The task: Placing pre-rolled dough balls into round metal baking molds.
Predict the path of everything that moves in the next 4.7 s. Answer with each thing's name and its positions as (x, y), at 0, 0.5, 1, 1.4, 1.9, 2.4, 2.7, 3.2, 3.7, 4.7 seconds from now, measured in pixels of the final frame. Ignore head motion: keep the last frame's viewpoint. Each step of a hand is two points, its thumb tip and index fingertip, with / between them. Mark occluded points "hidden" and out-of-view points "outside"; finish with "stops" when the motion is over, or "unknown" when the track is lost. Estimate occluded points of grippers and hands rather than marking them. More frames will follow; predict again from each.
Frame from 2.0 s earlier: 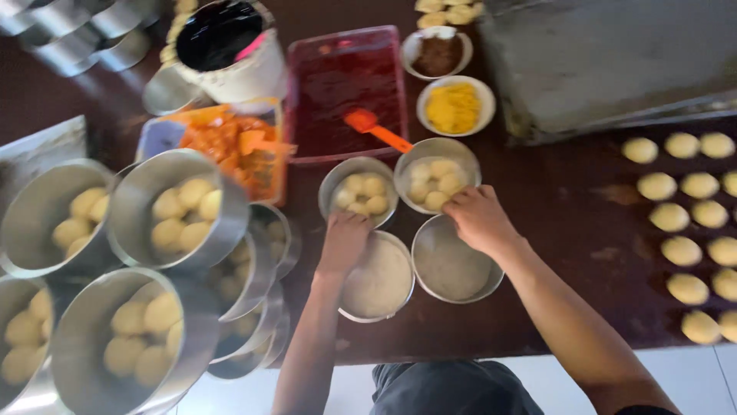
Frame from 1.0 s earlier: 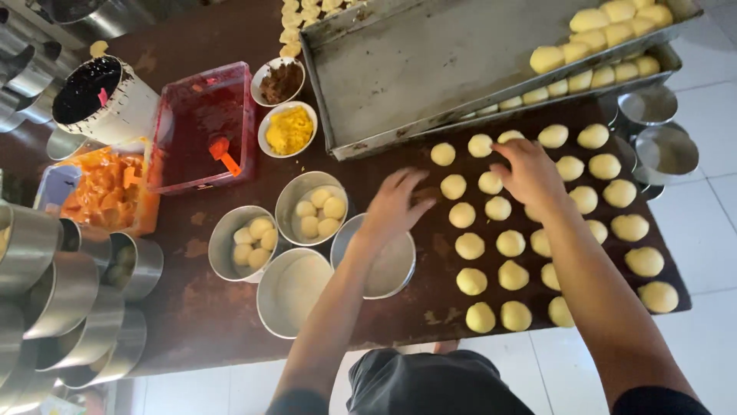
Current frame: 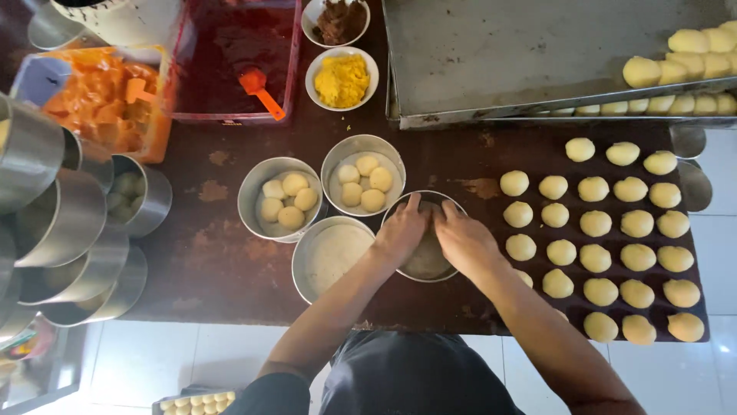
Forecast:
dough ball: (482, 163) (456, 193) (431, 222) stops
dough ball: (518, 163) (486, 196) (453, 229) stops
dough ball: (579, 149) (579, 149) (577, 149) (418, 240) stops
dough ball: (623, 153) (623, 153) (626, 148) (463, 255) (457, 253) stops
dough ball: (660, 163) (660, 163) (660, 163) (660, 163) (660, 163) (660, 173) (634, 165) hidden hidden hidden
dough ball: (553, 187) (553, 187) (553, 187) (553, 187) (553, 187) (553, 187) (553, 187) (553, 187) (553, 187) (454, 252)
left hand: (419, 223)/(422, 213) (494, 203)/(505, 172) (570, 158)/(582, 136) (421, 243)/(425, 218) (411, 239)/(413, 214) (428, 229)/(417, 210) (438, 249)/(438, 241) (407, 248)/(405, 241) (431, 252)/(421, 232) (380, 261)/(366, 234)
right hand: (450, 239)/(444, 219) (540, 198)/(540, 176) (616, 161)/(622, 149) (464, 263)/(461, 233) (440, 265)/(440, 250) (633, 181)/(648, 157) (621, 181)/(630, 154) (428, 269)/(421, 246) (462, 264)/(448, 231) (456, 270)/(445, 235)

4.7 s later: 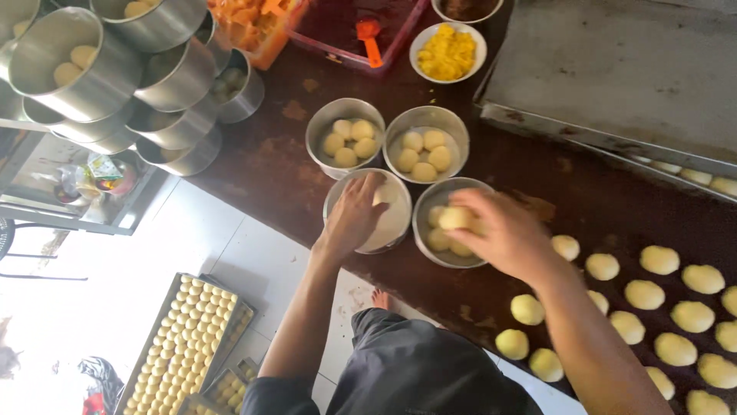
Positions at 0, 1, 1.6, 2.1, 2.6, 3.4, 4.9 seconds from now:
round metal mold: (426, 144) (426, 144) (426, 144) (426, 144) (426, 144) (426, 144) (434, 121)
round metal mold: (458, 222) (458, 222) (458, 222) (458, 222) (458, 222) (458, 222) (465, 207)
dough ball: (456, 218) (384, 197) stops
dough ball: (659, 259) (659, 259) (641, 213) hidden hidden (354, 200) (354, 200)
dough ball: (702, 278) hidden (704, 241) (362, 227) (374, 221) stops
dough ball: (731, 301) (731, 301) hidden hidden hidden (713, 238) (293, 219)
left hand: (391, 207)/(388, 178) (541, 220)/(556, 193) (623, 223)/(645, 198) (351, 208)/(349, 185) (355, 210)/(360, 182) (347, 195)/(352, 184) (350, 173)/(351, 157)
right hand: (451, 234)/(454, 200) (627, 242)/(639, 220) (683, 250)/(705, 235) (358, 236)/(367, 203) (374, 237)/(377, 212) (644, 242)/(664, 208) (446, 171)/(440, 159)

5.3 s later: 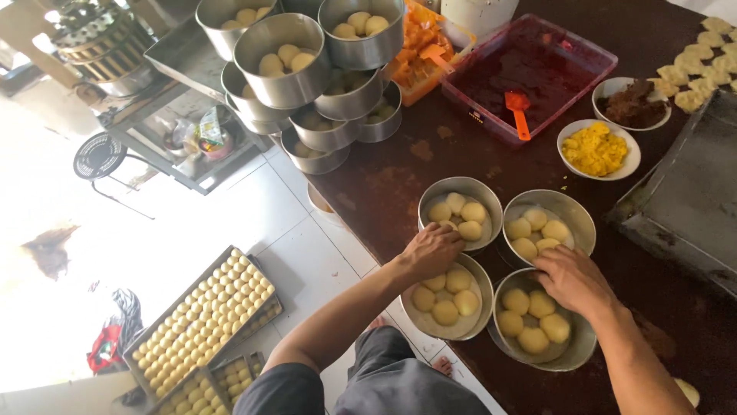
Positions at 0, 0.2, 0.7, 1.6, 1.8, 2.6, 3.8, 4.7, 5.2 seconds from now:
round metal mold: (461, 213) (457, 210) outside outside outside hidden hidden hidden hidden
round metal mold: (548, 229) (546, 232) (496, 16) outside outside hidden hidden hidden hidden
round metal mold: (447, 296) (436, 294) (308, 98) (224, 40) (214, 33) hidden hidden hidden hidden
round metal mold: (544, 319) (534, 327) (441, 166) (306, 59) (307, 66) hidden hidden hidden hidden
left hand: (451, 255)/(458, 248) (443, 252)/(454, 243) (326, 38)/(336, 22) outside outside (451, 381)/(464, 366) outside outside outside
right hand: (536, 277)/(536, 266) (531, 278)/(535, 267) (452, 81)/(461, 71) (323, 4)/outside (432, 46)/(450, 38) outside outside outside outside

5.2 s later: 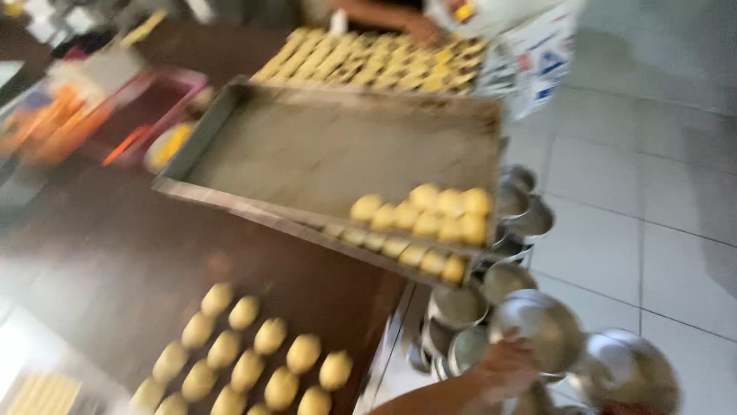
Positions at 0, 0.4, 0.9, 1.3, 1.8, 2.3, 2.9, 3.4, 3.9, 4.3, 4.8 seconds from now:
round metal mold: (536, 332) (469, 346) (125, 295) (109, 248) (94, 248) (99, 242) stops
round metal mold: (624, 375) (454, 370) (120, 359) (87, 283) (106, 262) (139, 258) stops
round metal mold: (515, 403) outside outside (28, 334) (11, 325) (26, 315) stops
round metal mold: (440, 404) outside outside (3, 386) (32, 347) (74, 344) stops
dough ball: (217, 300) (217, 300) (217, 300) (230, 301) (245, 303) (260, 305) hidden hidden (182, 248) stops
dough ball: (243, 312) (243, 312) (243, 312) (243, 312) (243, 312) (260, 321) (170, 260) stops
dough ball: (269, 335) (269, 335) (269, 335) (269, 335) (269, 335) (269, 335) (269, 335) (269, 335) (231, 333) (206, 305) (179, 275)
dough ball: (303, 353) (303, 353) (303, 353) (303, 353) (303, 353) (303, 353) (303, 353) (303, 353) (265, 357) (141, 275) (118, 273)
left hand: (510, 391)/(521, 352) (423, 406)/(438, 396) (69, 365)/(85, 355) (70, 293)/(78, 288) (66, 284)/(78, 256) (267, 315)/(275, 306) (206, 251)/(219, 239) (194, 274)/(206, 249) (237, 343)/(254, 328) (198, 265)/(210, 247) (168, 262)/(179, 241)

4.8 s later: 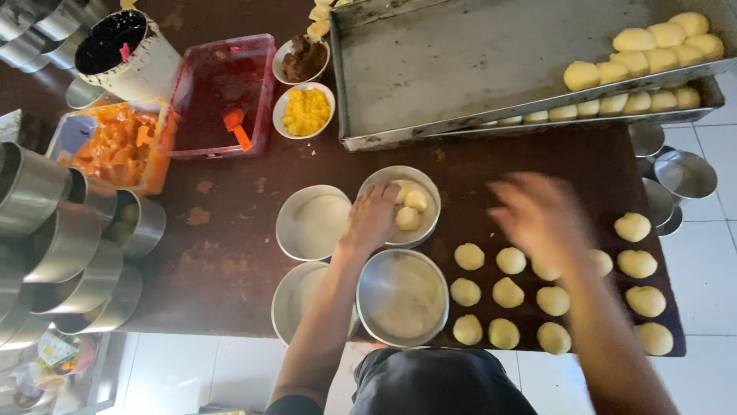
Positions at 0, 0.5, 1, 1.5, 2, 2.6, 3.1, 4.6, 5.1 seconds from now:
dough ball: (433, 206) (388, 199) (387, 203) stops
dough ball: (632, 227) (536, 197) (457, 213) (393, 225) stops
dough ball: (469, 256) (469, 256) (475, 262) (479, 266) (317, 218) (322, 209) (325, 203) stops
dough ball: (511, 261) (511, 261) (511, 261) (516, 268) (384, 227) (331, 215) (344, 207) stops
dough ball: (599, 263) (599, 263) (599, 263) (599, 263) (599, 263) (599, 263) (593, 258) (339, 226) (339, 226)
left hand: (395, 209)/(396, 185) (378, 208)/(388, 194) (387, 214)/(390, 200) (482, 278)/(490, 254) (334, 223)/(325, 186) (326, 212)/(332, 180) (546, 276)/(561, 244) (332, 216)/(332, 189) (345, 217)/(350, 199)
right hand: (497, 214)/(499, 186) (535, 216)/(539, 184) (409, 226)/(400, 203) (514, 281)/(512, 257) (399, 233)/(389, 202) (353, 228)/(342, 208) (583, 267)/(588, 240) (402, 227)/(397, 201) (637, 267)/(650, 255)

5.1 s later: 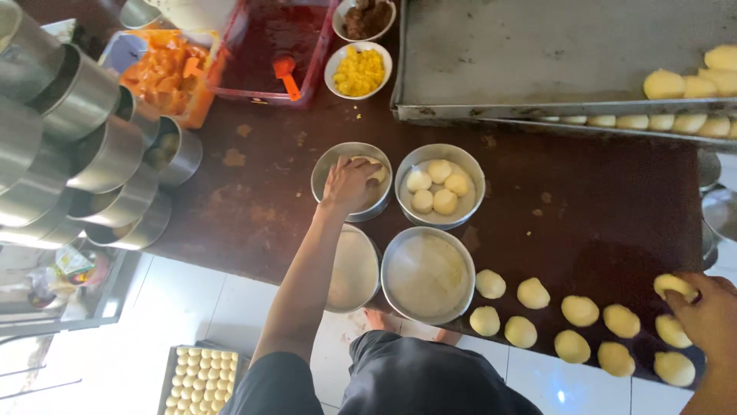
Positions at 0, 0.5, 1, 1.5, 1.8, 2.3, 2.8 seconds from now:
dough ball: (674, 287) (380, 198) (363, 196) (348, 194) stops
dough ball: (533, 293) (533, 293) (533, 293) (533, 293) (526, 298) (439, 276) hidden
left hand: (374, 185)/(383, 167) (347, 179)/(352, 174) (355, 193)/(359, 171) (492, 275)/(503, 258) (492, 291)/(501, 284) (430, 259)/(435, 249) (475, 270)/(497, 244)
right hand: (667, 292)/(685, 283) (396, 207)/(403, 179) (355, 211)/(353, 188) (539, 291)/(544, 262) (520, 311)/(521, 288) (443, 291)/(440, 271) (548, 287)/(544, 257)

